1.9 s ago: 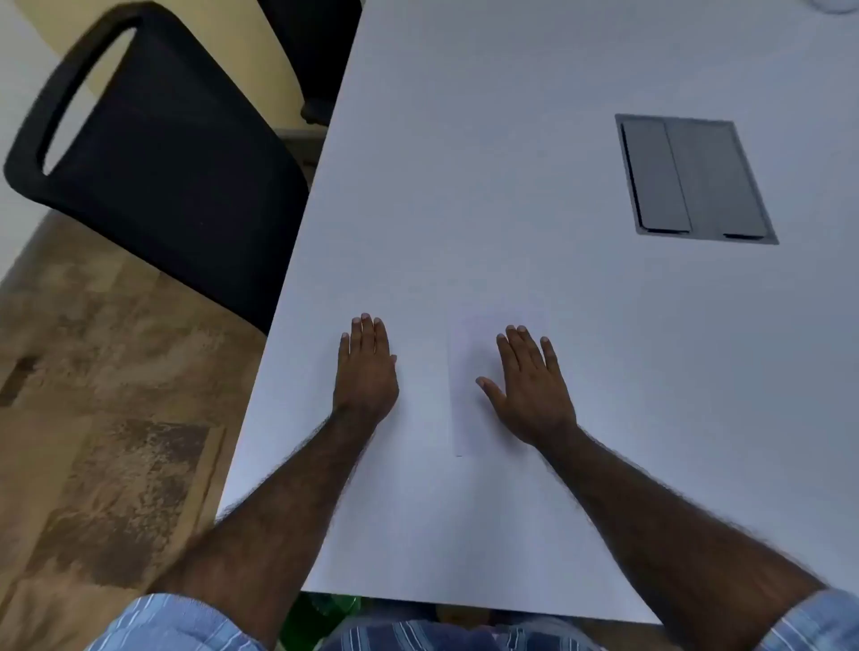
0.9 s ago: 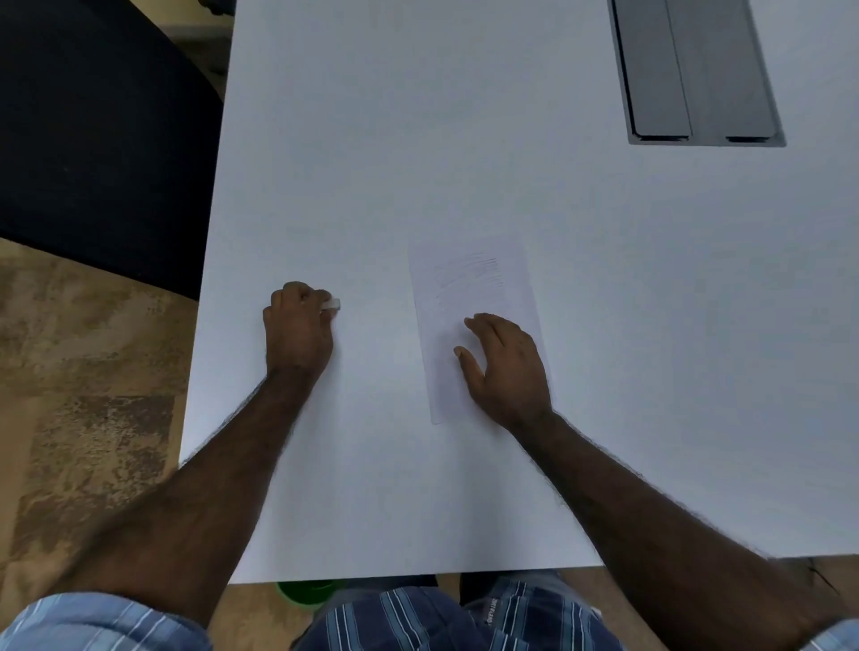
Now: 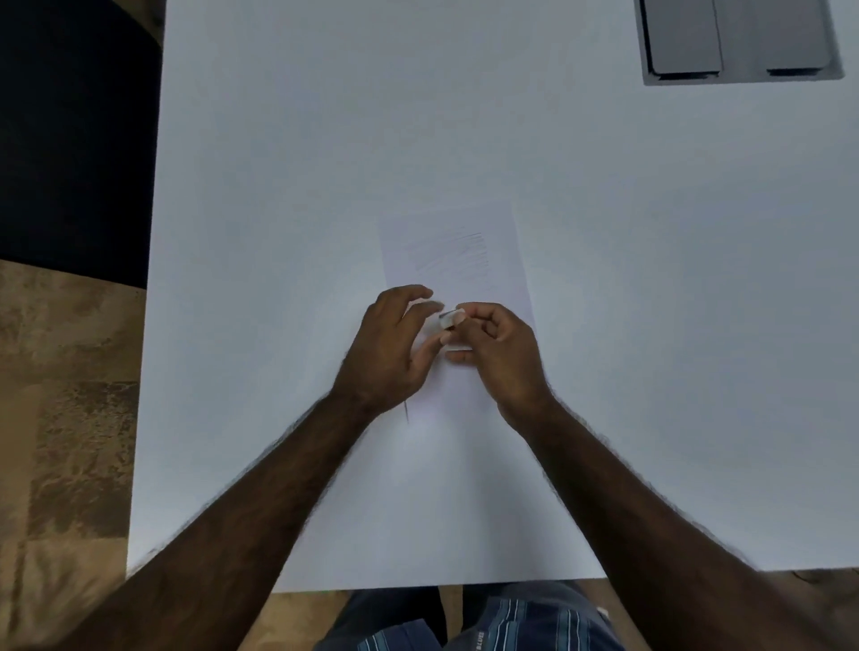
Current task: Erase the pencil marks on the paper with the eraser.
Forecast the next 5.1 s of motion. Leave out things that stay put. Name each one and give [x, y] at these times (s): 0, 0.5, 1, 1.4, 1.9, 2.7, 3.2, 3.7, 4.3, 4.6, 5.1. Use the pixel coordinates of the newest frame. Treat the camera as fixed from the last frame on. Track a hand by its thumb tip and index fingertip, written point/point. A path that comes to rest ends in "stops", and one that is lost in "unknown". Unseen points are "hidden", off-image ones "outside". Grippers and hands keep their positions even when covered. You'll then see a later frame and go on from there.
small white eraser: [451, 318] [463, 327] [419, 335] [360, 341] [361, 329] [371, 306] [384, 276] [355, 323] [375, 279] [354, 309] [384, 272]
white sheet of paper with pencil marks: [462, 311] [453, 316] [425, 340] [415, 340] [405, 335] stops
left hand: [439, 333]/[433, 306] [415, 352]/[386, 287] [389, 379]/[334, 321] [393, 378]/[326, 313] [393, 378]/[319, 312] [395, 380]/[320, 312] [395, 380]/[320, 311] [394, 378]/[320, 312] [395, 380]/[320, 311] [395, 380]/[322, 313] [408, 384]/[331, 304]
right hand: [460, 316]/[457, 315] [471, 321]/[461, 314] [422, 338]/[424, 326] [370, 339]/[368, 332] [368, 330]/[371, 326] [378, 308]/[381, 311] [393, 274]/[394, 281] [359, 319]/[363, 325] [381, 277]/[382, 282] [356, 307]/[360, 311] [391, 270]/[391, 271]

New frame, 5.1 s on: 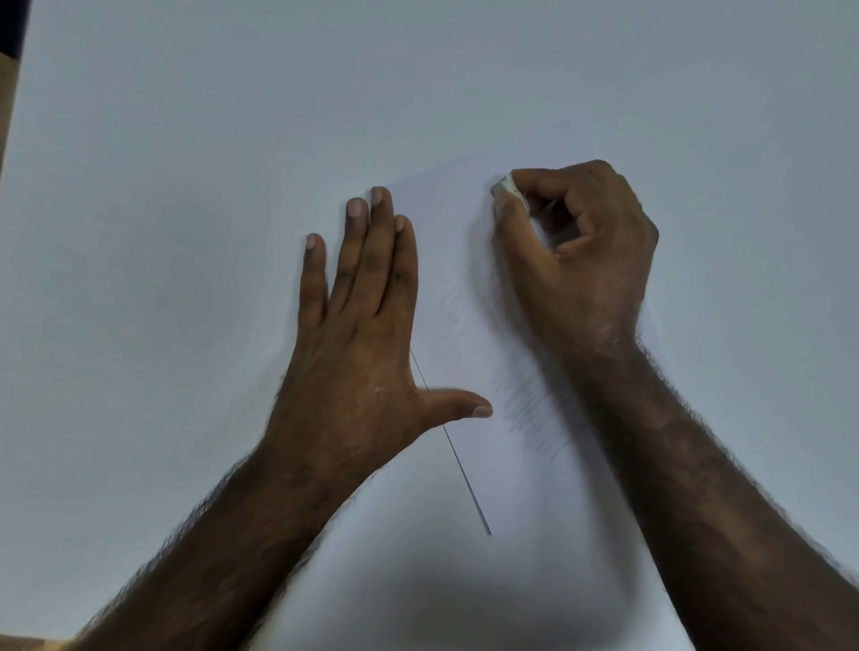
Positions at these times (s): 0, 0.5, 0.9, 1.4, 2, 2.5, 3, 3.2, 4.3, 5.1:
small white eraser: [507, 189] [483, 205] [472, 201] [436, 266] [536, 189] [480, 280] [514, 238] [451, 310] [440, 318] [464, 270]
left hand: [498, 401]/[398, 218] [499, 399]/[379, 215] [501, 398]/[378, 214] [502, 394]/[378, 216] [510, 401]/[431, 208] [509, 391]/[423, 198] [511, 399]/[422, 197] [499, 358]/[418, 196] [478, 322]/[413, 193] [507, 366]/[418, 196]
right hand: [525, 189]/[521, 192] [496, 201]/[497, 205] [481, 201]/[479, 210] [446, 263]/[446, 267] [552, 188]/[549, 192] [488, 285]/[490, 280] [526, 243]/[525, 245] [463, 307]/[462, 302] [447, 317]/[449, 316] [468, 273]/[471, 277]

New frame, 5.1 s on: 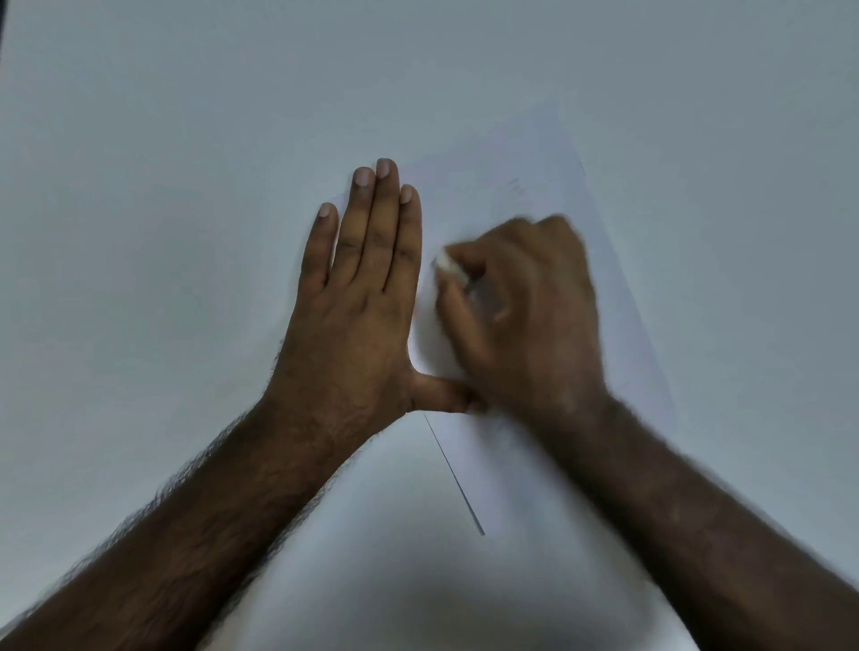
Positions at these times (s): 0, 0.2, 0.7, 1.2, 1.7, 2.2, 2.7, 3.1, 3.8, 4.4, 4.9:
small white eraser: [448, 266] [466, 236] [505, 229] [535, 184] [504, 215] [462, 266] [465, 250] [460, 244] [496, 140] [470, 252] [476, 258]
left hand: [494, 362]/[401, 192] [500, 388]/[402, 193] [512, 399]/[419, 197] [518, 392]/[427, 191] stops
right hand: [453, 268]/[456, 272] [475, 235]/[473, 243] [517, 236]/[519, 227] [553, 180]/[549, 190] [510, 219]/[511, 225] [471, 264]/[475, 261] [472, 249]/[477, 247] [467, 243]/[469, 242] [511, 135]/[508, 138] [480, 251]/[478, 248] [485, 256]/[485, 253]

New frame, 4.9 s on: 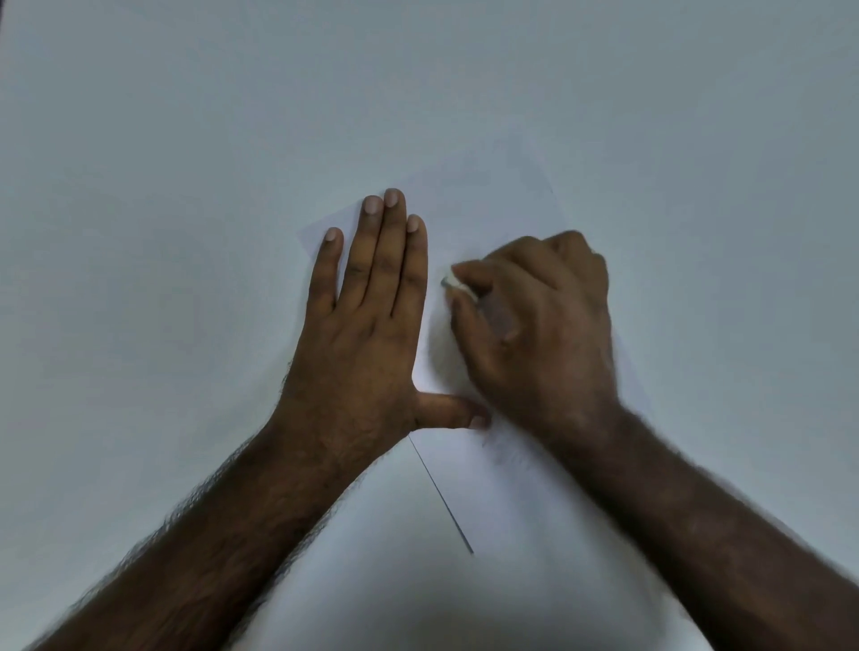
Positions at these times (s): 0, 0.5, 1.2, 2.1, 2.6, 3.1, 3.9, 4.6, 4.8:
small white eraser: [456, 282] [464, 255] [410, 287] [401, 275] [387, 288] [373, 298] [380, 259] [492, 264] [419, 350]
left hand: [497, 410]/[407, 223] [498, 412]/[408, 225] [467, 393]/[348, 239] [465, 385]/[342, 237] [466, 396]/[334, 237] [461, 377]/[326, 234] [472, 405]/[327, 235] [487, 413]/[397, 227] [467, 387]/[396, 228]
right hand: [465, 281]/[465, 277] [471, 253]/[471, 251] [420, 287]/[419, 285] [409, 277]/[408, 276] [398, 286]/[401, 280] [387, 295]/[388, 289] [400, 258]/[398, 250] [506, 266]/[505, 256] [444, 351]/[438, 341]

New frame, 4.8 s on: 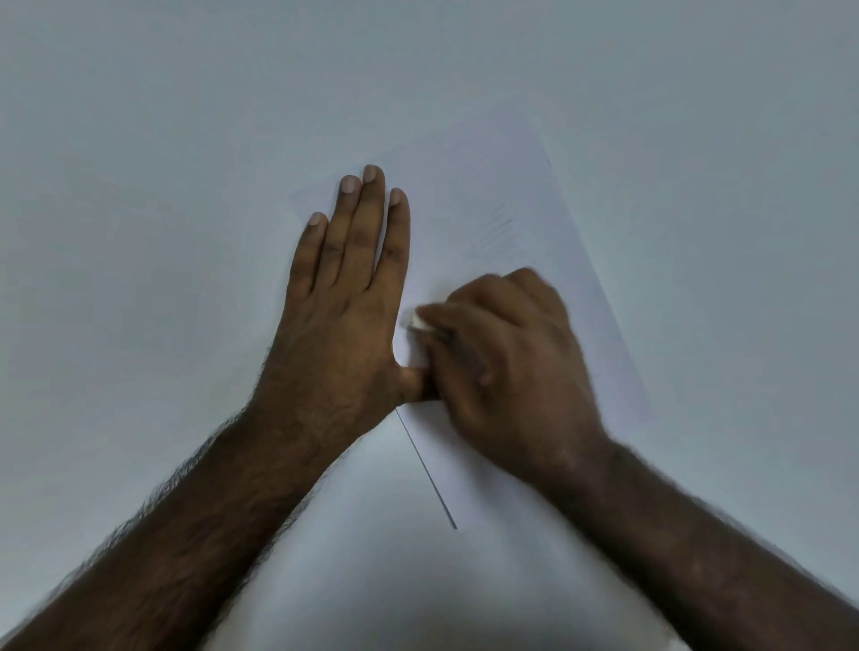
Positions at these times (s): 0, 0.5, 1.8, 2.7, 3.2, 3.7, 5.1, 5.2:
small white eraser: [416, 321] [433, 314] [417, 321] [412, 332] [402, 335] [424, 280] [439, 245] [403, 336]
left hand: [466, 357]/[390, 196] [473, 361]/[391, 196] [450, 335]/[376, 191] [458, 334]/[368, 188] [429, 320]/[366, 185] [473, 353]/[371, 188] [484, 370]/[374, 189] [454, 348]/[371, 190]
right hand: [442, 320]/[435, 312] [448, 318]/[446, 315] [434, 325]/[429, 327] [441, 332]/[426, 328] [431, 335]/[419, 331] [444, 278]/[440, 290] [452, 246]/[449, 257] [426, 336]/[417, 334]

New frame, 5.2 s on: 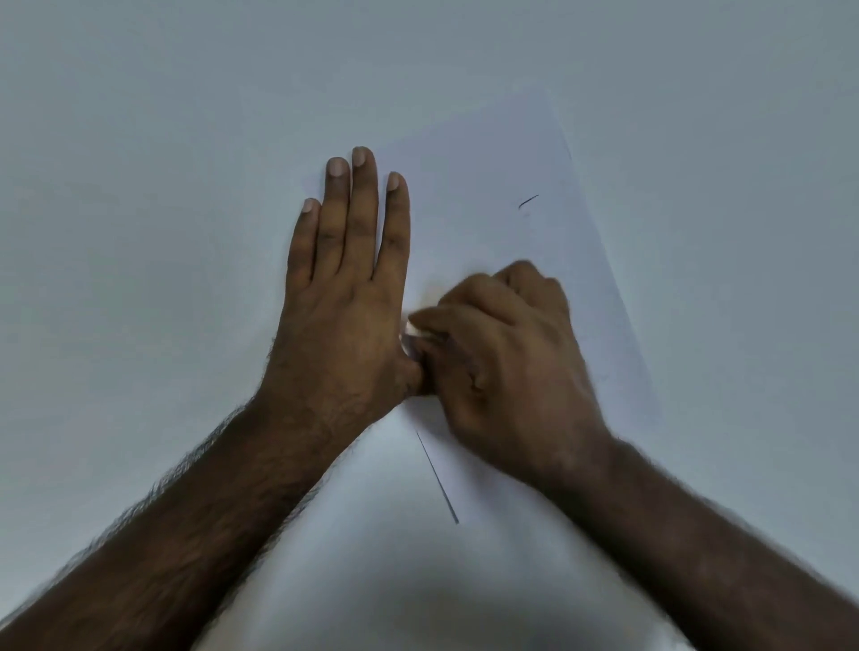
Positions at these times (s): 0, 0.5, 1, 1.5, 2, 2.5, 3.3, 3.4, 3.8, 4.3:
small white eraser: [412, 328] [506, 234] [463, 303] [465, 306] [487, 270] [496, 223] [484, 293] [488, 305] [518, 226] [515, 252]
white sheet of paper with pencil marks: [499, 303] [500, 307] [472, 339] [473, 337] [473, 337] [473, 337] [473, 337] [473, 337] [474, 326] [487, 292]
left hand: [463, 342]/[387, 178] [498, 380]/[392, 176] [490, 337]/[432, 186] [496, 340]/[432, 186] [504, 344]/[434, 189] [506, 347]/[434, 188] [500, 343]/[433, 189] [497, 345]/[432, 189] [505, 343]/[427, 181] [482, 393]/[400, 202]
right hand: [435, 329]/[426, 327] [518, 235]/[521, 232] [483, 311]/[480, 297] [482, 310]/[477, 307] [502, 271]/[501, 270] [505, 222]/[500, 230] [507, 302]/[501, 294] [508, 316]/[504, 305] [531, 228]/[532, 223] [531, 260]/[531, 253]

